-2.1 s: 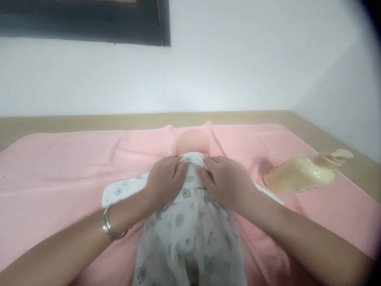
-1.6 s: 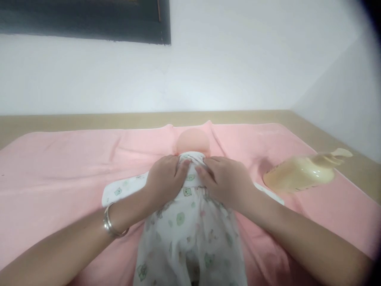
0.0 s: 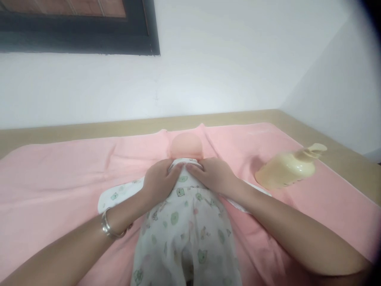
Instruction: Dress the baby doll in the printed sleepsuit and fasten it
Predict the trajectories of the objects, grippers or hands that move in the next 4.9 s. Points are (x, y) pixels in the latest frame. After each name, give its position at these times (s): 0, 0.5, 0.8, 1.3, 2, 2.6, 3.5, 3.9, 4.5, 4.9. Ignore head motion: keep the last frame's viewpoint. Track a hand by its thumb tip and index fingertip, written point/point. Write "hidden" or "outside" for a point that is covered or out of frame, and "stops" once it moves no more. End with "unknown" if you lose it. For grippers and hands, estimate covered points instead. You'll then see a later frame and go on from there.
right hand: (189, 164)/(202, 179) (189, 165)/(202, 178) (189, 164)/(201, 178) (190, 165)/(201, 174) (191, 165)/(201, 172) (192, 165)/(200, 171) (193, 165)/(204, 173) (193, 169)/(202, 177) stops

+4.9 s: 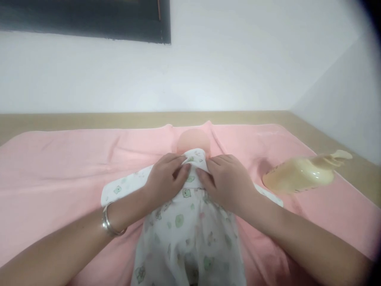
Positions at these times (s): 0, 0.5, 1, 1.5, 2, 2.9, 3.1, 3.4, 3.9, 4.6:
left hand: (188, 165)/(188, 168) (188, 164)/(183, 173) (187, 164)/(183, 171) (185, 161)/(181, 172) (186, 160)/(180, 173) (183, 162)/(183, 171) (185, 161)/(181, 174) (185, 161)/(181, 175) stops

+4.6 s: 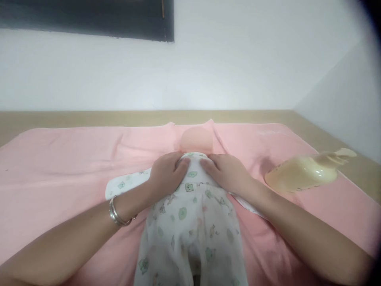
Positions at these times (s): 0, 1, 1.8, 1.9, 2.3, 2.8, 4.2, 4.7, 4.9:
right hand: (204, 159)/(211, 172) (204, 159)/(212, 172) (204, 158)/(211, 171) (205, 156)/(212, 171) (207, 162)/(209, 167) (206, 160)/(209, 166) (216, 189)/(207, 173) (218, 184)/(213, 171) (215, 187)/(207, 172)

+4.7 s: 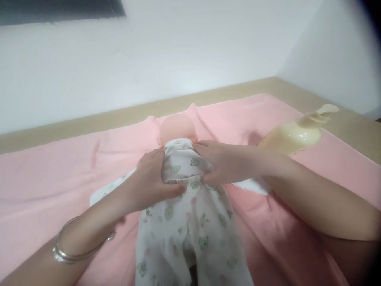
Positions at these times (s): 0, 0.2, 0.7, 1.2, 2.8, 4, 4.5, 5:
left hand: (184, 183)/(175, 160) (183, 183)/(175, 160) (182, 183)/(174, 163) (183, 182)/(173, 162) (173, 154)/(174, 165) (170, 152)/(166, 168) stops
right hand: (203, 174)/(196, 161) (200, 178)/(191, 163) (197, 175)/(191, 165) (206, 174)/(192, 161) (187, 148)/(198, 163) (187, 149)/(202, 161) (187, 148)/(202, 162) (190, 151)/(201, 160)

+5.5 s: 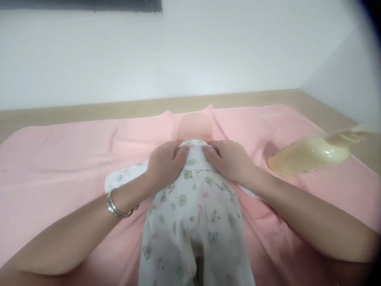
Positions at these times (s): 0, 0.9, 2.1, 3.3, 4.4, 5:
right hand: (206, 146)/(218, 160) (206, 146)/(215, 160) (206, 146)/(217, 158) (187, 207)/(180, 159) (191, 206)/(185, 160) (190, 199)/(185, 156)

